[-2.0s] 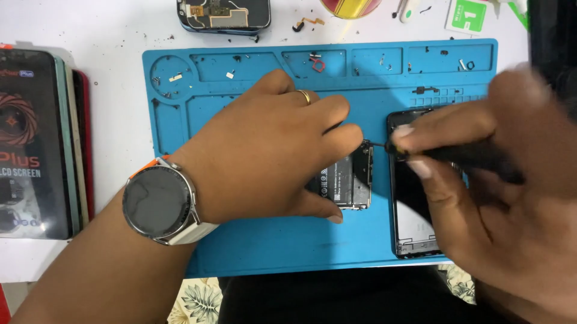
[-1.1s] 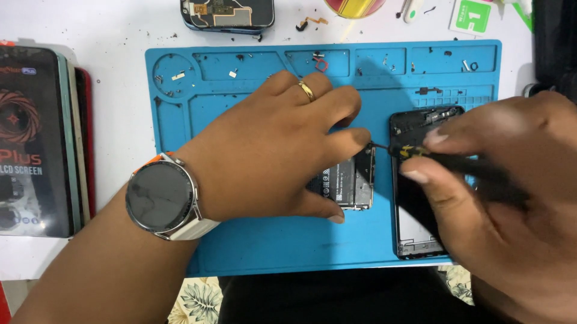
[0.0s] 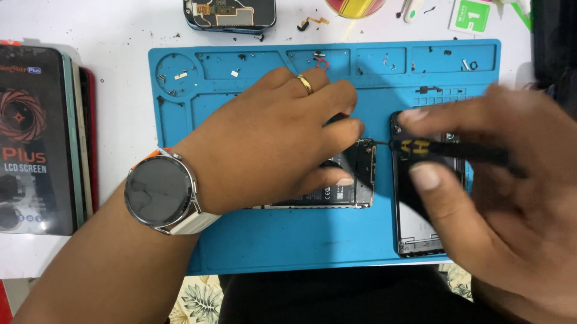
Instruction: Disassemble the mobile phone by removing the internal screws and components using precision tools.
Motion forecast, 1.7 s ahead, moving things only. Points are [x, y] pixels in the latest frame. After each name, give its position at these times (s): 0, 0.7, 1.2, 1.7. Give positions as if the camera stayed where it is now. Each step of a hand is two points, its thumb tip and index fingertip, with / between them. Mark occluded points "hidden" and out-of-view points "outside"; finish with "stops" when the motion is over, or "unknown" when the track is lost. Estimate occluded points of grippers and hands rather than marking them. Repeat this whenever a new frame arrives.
black and yellow precision screwdriver: [433, 148] [537, 112] hidden hidden
left hand: [339, 182]/[341, 134] [353, 142]/[346, 145] [332, 129]/[348, 143] [356, 135]/[375, 146]
right hand: [442, 170]/[533, 71] outside/[554, 98] unknown

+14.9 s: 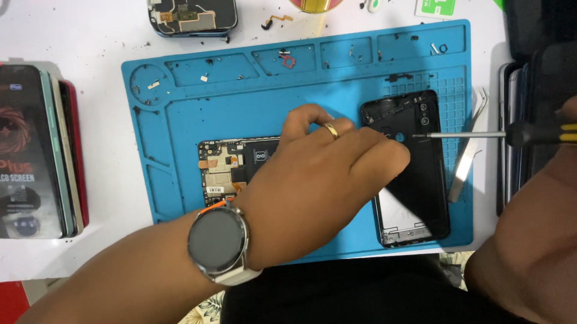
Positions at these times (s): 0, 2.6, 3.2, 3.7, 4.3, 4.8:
black and yellow precision screwdriver: [545, 134] [467, 150] [454, 153] [445, 159] [407, 173] [407, 175]
opened phone with exposed battery: [275, 172] [276, 153] [273, 149] [268, 148] [268, 148] [273, 148]
left hand: [319, 166]/[378, 173] [332, 177]/[329, 141] [313, 189]/[330, 123] [308, 144]/[321, 147] [301, 109]/[271, 123] [309, 181]/[292, 201]
right hand: [556, 120]/[523, 108] [506, 139]/[484, 134] [484, 141]/[472, 135] [480, 147]/[480, 138] [424, 175]/[444, 145] [412, 188]/[427, 153]

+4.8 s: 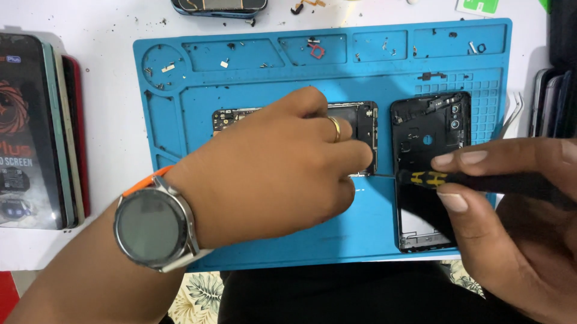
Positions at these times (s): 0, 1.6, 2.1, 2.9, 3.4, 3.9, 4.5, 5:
black and yellow precision screwdriver: [446, 179] [429, 197] [430, 199] [431, 202] [430, 201] [429, 198] [432, 203] [430, 203]
left hand: [333, 179]/[313, 200] [287, 179]/[285, 205] [286, 180]/[275, 214] [284, 68]/[259, 58] outside [246, 7]/[230, 21] [326, 98]/[305, 78] [324, 100]/[305, 83]
right hand: [450, 193]/[473, 157] [431, 226]/[488, 183] unknown

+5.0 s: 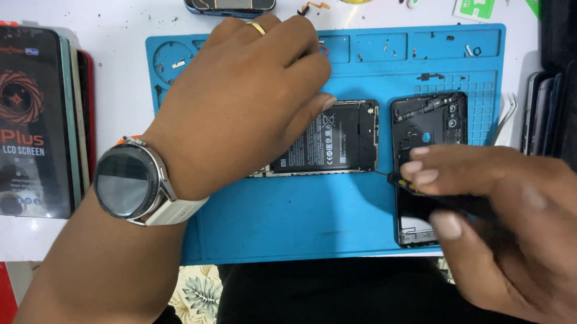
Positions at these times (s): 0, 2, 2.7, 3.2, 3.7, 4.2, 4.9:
black and yellow precision screwdriver: [428, 191] [543, 163] [546, 165] [543, 157] [541, 159] [534, 161] [523, 163]
left hand: [327, 96]/[309, 79] [374, 146]/[389, 154] [370, 157]/[398, 127] [367, 177]/[372, 101] [365, 171]/[367, 101] [367, 172]/[365, 105] [369, 183]/[370, 114]
right hand: [435, 219]/[470, 182] [549, 209]/[553, 149] [552, 146]/[538, 178] [523, 237]/[553, 139] [518, 189]/[547, 135] outside/[565, 142] [570, 169]/[554, 140]

